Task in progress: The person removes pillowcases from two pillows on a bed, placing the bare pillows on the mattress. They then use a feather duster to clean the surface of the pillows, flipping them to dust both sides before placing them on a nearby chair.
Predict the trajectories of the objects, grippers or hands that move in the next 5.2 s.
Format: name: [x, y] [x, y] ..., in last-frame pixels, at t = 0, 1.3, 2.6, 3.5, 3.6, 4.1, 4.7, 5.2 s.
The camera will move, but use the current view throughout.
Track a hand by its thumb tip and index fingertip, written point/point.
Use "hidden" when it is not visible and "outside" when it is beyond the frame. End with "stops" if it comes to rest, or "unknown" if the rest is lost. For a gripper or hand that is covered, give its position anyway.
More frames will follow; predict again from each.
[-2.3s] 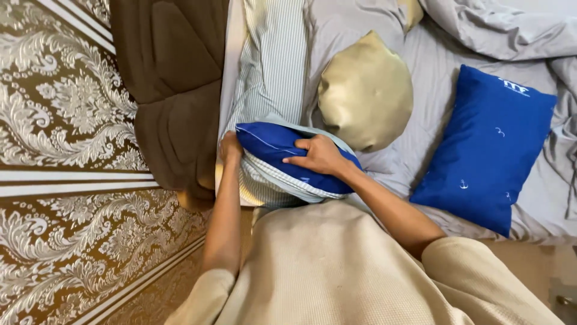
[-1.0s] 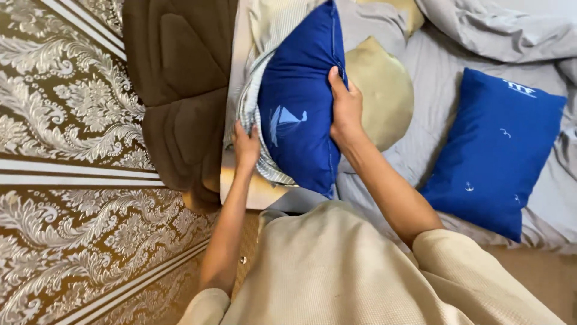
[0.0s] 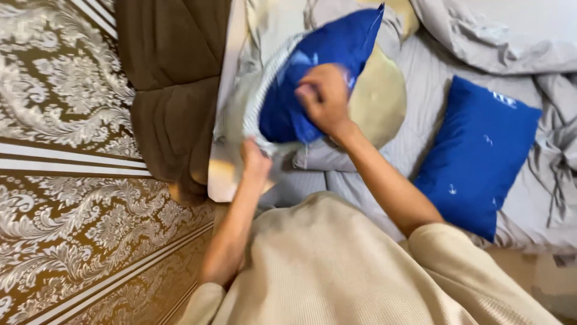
blue nautical-print pillow: [316, 77] [310, 141] [335, 133] [336, 128] [336, 132] [326, 126] [330, 149] [331, 151]
pale blue striped pillowcase: [252, 104] [215, 106] [264, 72] [270, 57] [270, 60] [268, 52] [245, 86] [233, 118]
left hand: [251, 130]/[255, 130] [285, 111]/[285, 103] [299, 106]/[299, 101] [287, 105]/[280, 89] [288, 109]/[282, 92] [268, 125]/[240, 113] [278, 108]/[278, 97] [266, 113]/[261, 108]
right hand: [295, 90]/[300, 82] [295, 133]/[306, 127] [288, 145]/[305, 103] [284, 128]/[285, 121] [286, 132]/[292, 129] [302, 79]/[316, 93] [308, 90]/[320, 87] [277, 145]/[290, 111]

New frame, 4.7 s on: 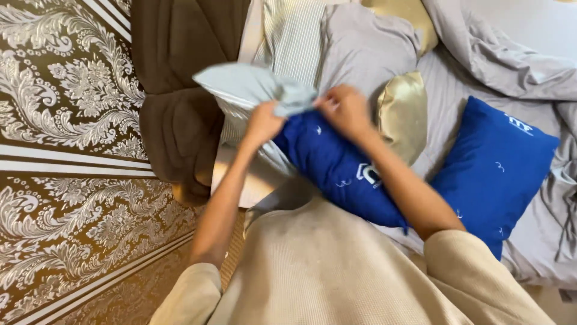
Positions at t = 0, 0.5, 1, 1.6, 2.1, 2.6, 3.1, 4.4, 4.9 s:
blue nautical-print pillow: [334, 162] [334, 164] [337, 151] [338, 152] [360, 138] [378, 189] [401, 204] [472, 164] [472, 164]
pale blue striped pillowcase: [252, 95] [237, 124] [240, 111] [251, 182] [273, 163] [292, 156] [318, 177] [403, 200] [409, 222]
left hand: [284, 118]/[284, 106] [271, 122]/[266, 117] [227, 78]/[219, 77] [207, 121]/[210, 122] [281, 149]/[265, 138] [311, 174]/[314, 172] [375, 196]/[362, 199] [415, 245]/[444, 236] [389, 191]/[406, 176]
right hand: [315, 102]/[328, 100] [280, 154]/[295, 122] [280, 142]/[283, 136] [338, 139]/[339, 135] [413, 170]/[414, 173] [452, 240]/[445, 234] [460, 251]/[430, 250] [416, 222]/[429, 210] [436, 264]/[446, 262]

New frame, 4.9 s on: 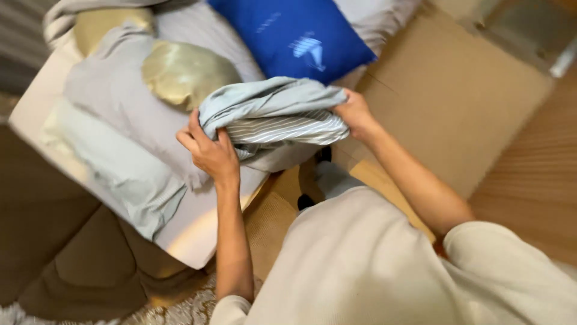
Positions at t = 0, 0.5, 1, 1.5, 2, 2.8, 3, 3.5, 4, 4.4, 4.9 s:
pale blue striped pillowcase: [275, 113] [386, 114] [442, 29] outside outside outside outside outside outside outside outside
left hand: [220, 126]/[198, 111] [355, 94]/[372, 76] [420, 7]/outside outside outside outside outside outside outside outside outside
right hand: [322, 105]/[327, 94] [363, 109]/[366, 110] [470, 21]/[448, 26] outside outside outside outside outside outside outside outside

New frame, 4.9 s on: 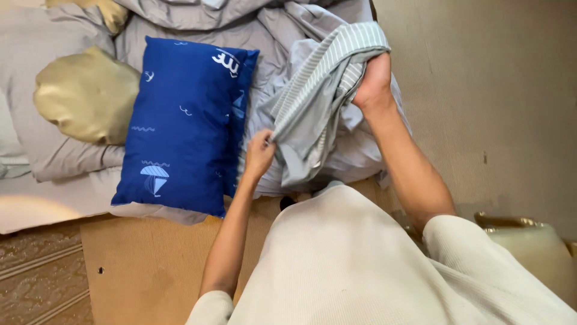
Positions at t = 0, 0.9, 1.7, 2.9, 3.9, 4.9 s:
blue nautical-print pillow: [183, 123] [183, 123] [183, 123] [183, 123] [183, 123] [52, 186]
pale blue striped pillowcase: [316, 99] [314, 141] [319, 36] [260, 88] stops
left hand: [274, 145]/[277, 137] [253, 125]/[264, 119] [193, 64]/[195, 48] [269, 167]/[264, 162] outside [78, 208]/[78, 205]
right hand: [343, 61]/[343, 40] [366, 124]/[367, 121] [440, 20]/[439, 16] [334, 146]/[337, 144] [144, 223]/[151, 212] [114, 200]/[146, 197]

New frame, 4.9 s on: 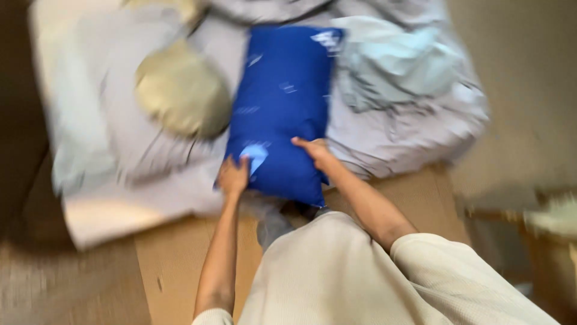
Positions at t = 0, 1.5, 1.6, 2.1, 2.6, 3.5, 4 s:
blue nautical-print pillow: [281, 108] [491, 142] [498, 129] [376, 39] [303, 59] outside outside
left hand: [244, 155]/[231, 157] [464, 100]/[442, 114] [464, 88]/[443, 105] [327, 61]/[324, 76] [284, 110]/[275, 103] [500, 46]/[503, 47] outside
right hand: [287, 142]/[300, 146] [525, 178]/[499, 188] [536, 159]/[510, 173] [424, 73]/[412, 83] [349, 113]/[345, 115] [511, 92]/[503, 91] outside

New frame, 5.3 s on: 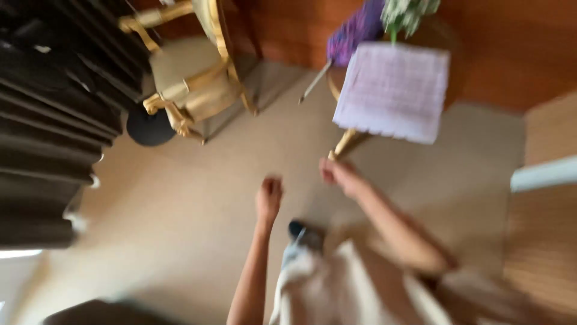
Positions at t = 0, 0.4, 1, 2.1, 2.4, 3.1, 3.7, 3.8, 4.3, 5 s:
purple feather duster: [347, 43] [347, 43] [440, 80] outside outside outside outside outside outside outside
left hand: [278, 181]/[279, 185] [311, 173]/[315, 174] [343, 164]/[347, 162] outside outside outside outside outside outside outside
right hand: [322, 161]/[322, 165] [347, 136]/[347, 140] [373, 120]/[372, 122] outside outside outside outside outside outside outside

